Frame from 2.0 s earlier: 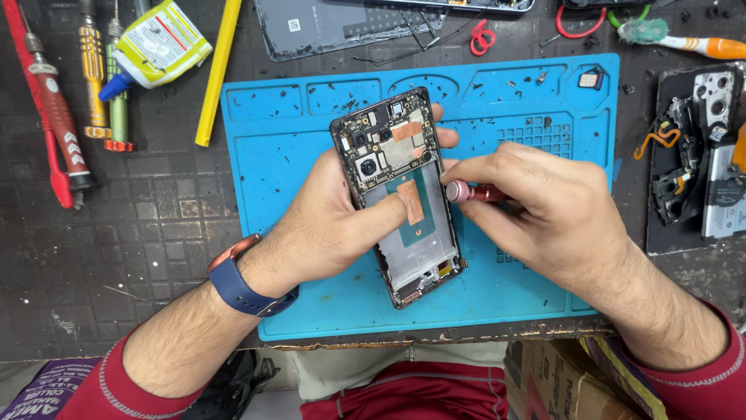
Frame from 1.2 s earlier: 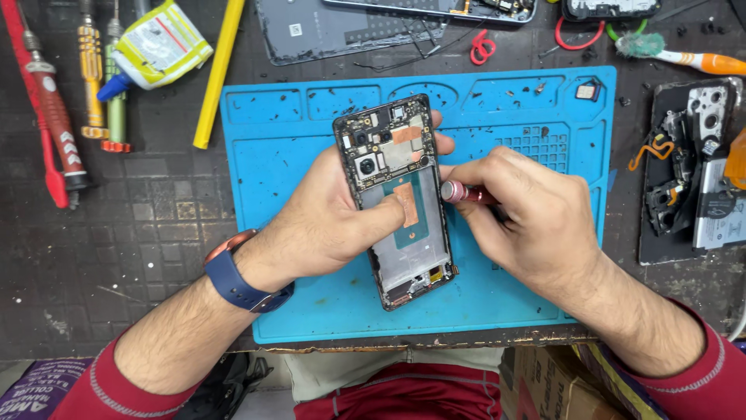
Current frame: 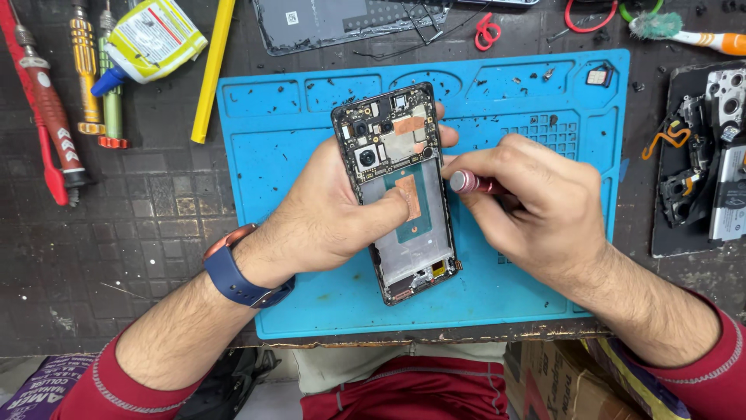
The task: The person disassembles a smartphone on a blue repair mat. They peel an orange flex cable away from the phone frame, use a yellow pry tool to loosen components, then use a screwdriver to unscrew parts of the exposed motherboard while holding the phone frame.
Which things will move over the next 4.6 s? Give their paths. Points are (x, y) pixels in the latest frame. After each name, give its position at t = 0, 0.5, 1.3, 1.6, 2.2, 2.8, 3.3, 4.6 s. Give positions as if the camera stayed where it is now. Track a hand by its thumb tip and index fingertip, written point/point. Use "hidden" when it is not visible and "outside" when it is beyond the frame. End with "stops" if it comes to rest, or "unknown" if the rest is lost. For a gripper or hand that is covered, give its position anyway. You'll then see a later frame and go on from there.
red precision screwdriver with pink cap: (480, 184) (484, 189) (465, 198) (448, 209) (457, 223) (476, 216) (467, 209) (519, 159)
left hand: (403, 195)/(438, 114) (411, 195)/(438, 119) (410, 202)/(439, 112) (411, 205)/(443, 105) (414, 208)/(442, 133) (407, 189)/(448, 128) (406, 191)/(447, 127) (413, 189)/(444, 133)
right hand: (468, 180)/(459, 167) (477, 181)/(470, 174) (467, 188)/(457, 167) (471, 187)/(459, 172) (462, 197)/(456, 180) (461, 211)/(462, 179) (472, 193)/(451, 171) (497, 145)/(505, 123)

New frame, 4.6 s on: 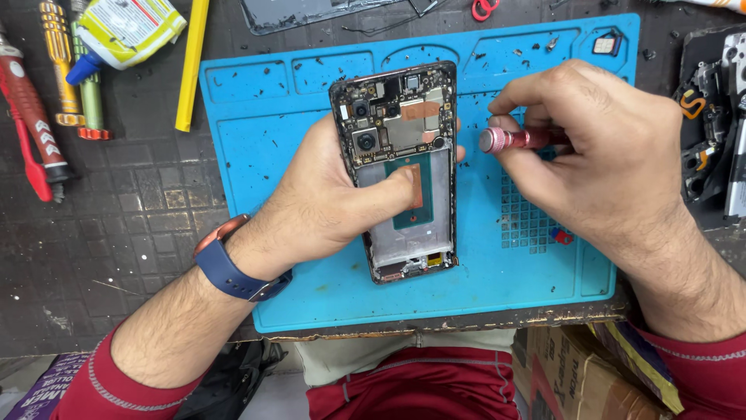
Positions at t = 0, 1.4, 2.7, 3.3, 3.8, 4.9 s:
opened smartphone frame with exposed motherboard: (399, 173) (413, 179) (446, 210) (459, 216) (458, 220) (430, 209)
red precision screwdriver with pink cap: (522, 139) (522, 135) (521, 121) (514, 112) (518, 108) (522, 107)
left hand: (412, 174)/(443, 114) (389, 180)/(417, 93) (421, 225)/(457, 108) (448, 248)/(449, 92) (448, 252)/(453, 92) (416, 194)/(436, 97)

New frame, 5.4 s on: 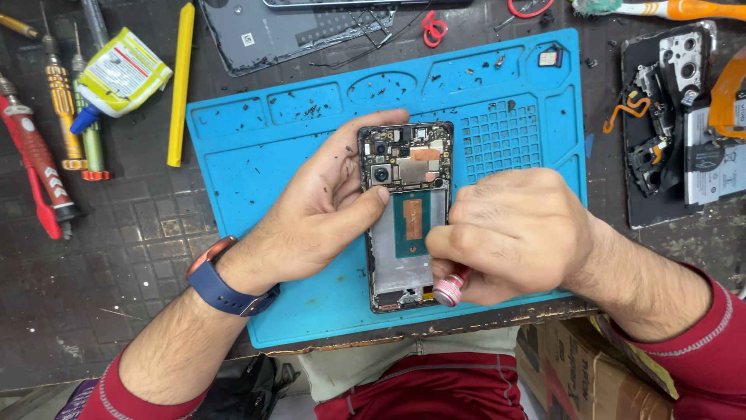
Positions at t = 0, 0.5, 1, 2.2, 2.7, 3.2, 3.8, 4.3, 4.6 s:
opened smartphone frame with exposed motherboard: (406, 216) (408, 217) (408, 217) (376, 225) (373, 233) (371, 231) stops
red precision screwdriver with pink cap: (457, 280) (465, 265) (471, 207) (478, 88) (475, 65) (636, 26) hidden hidden hidden
left hand: (385, 193)/(405, 118) (388, 209)/(408, 117) (389, 208)/(408, 115) (379, 192)/(388, 154) (391, 223)/(412, 168) (392, 236)/(424, 176) (383, 239)/(413, 175) stops
right hand: (429, 257)/(441, 245) (434, 241)/(446, 227) (446, 188)/(457, 180) (492, 97)/(474, 78) (520, 71)/(482, 65) (642, 57)/(628, 58) outside/(684, 16) outside/(681, 2) (686, 7)/(692, 7)

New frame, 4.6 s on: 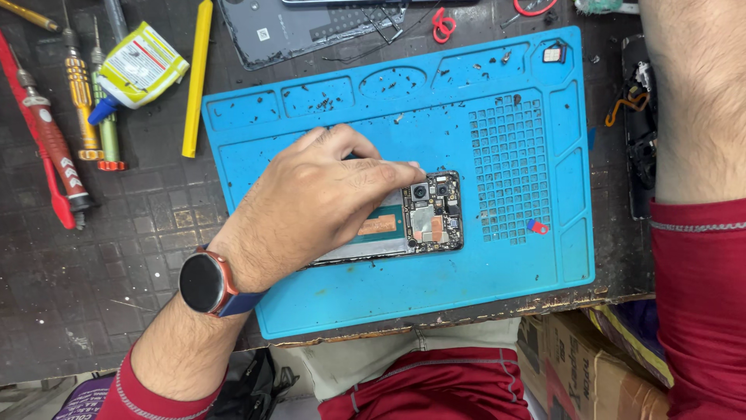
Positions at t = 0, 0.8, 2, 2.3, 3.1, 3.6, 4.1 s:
small black plastic phone component: hidden hidden (682, 120) (678, 115) (723, 93) (396, 179) (383, 181)
left hand: (390, 230)/(417, 175) (383, 218)/(408, 176) (378, 197)/(409, 170) (380, 199)/(410, 170) (393, 201)/(416, 164) (414, 210)/(413, 155) (398, 209)/(404, 186)
right hand: (678, 12)/(684, 12) (658, 119)/(675, 101) (678, 131)/(682, 117) (680, 125)/(689, 119) (730, 102)/(709, 111) (424, 187)/(442, 156) (620, 27)/(594, 49)

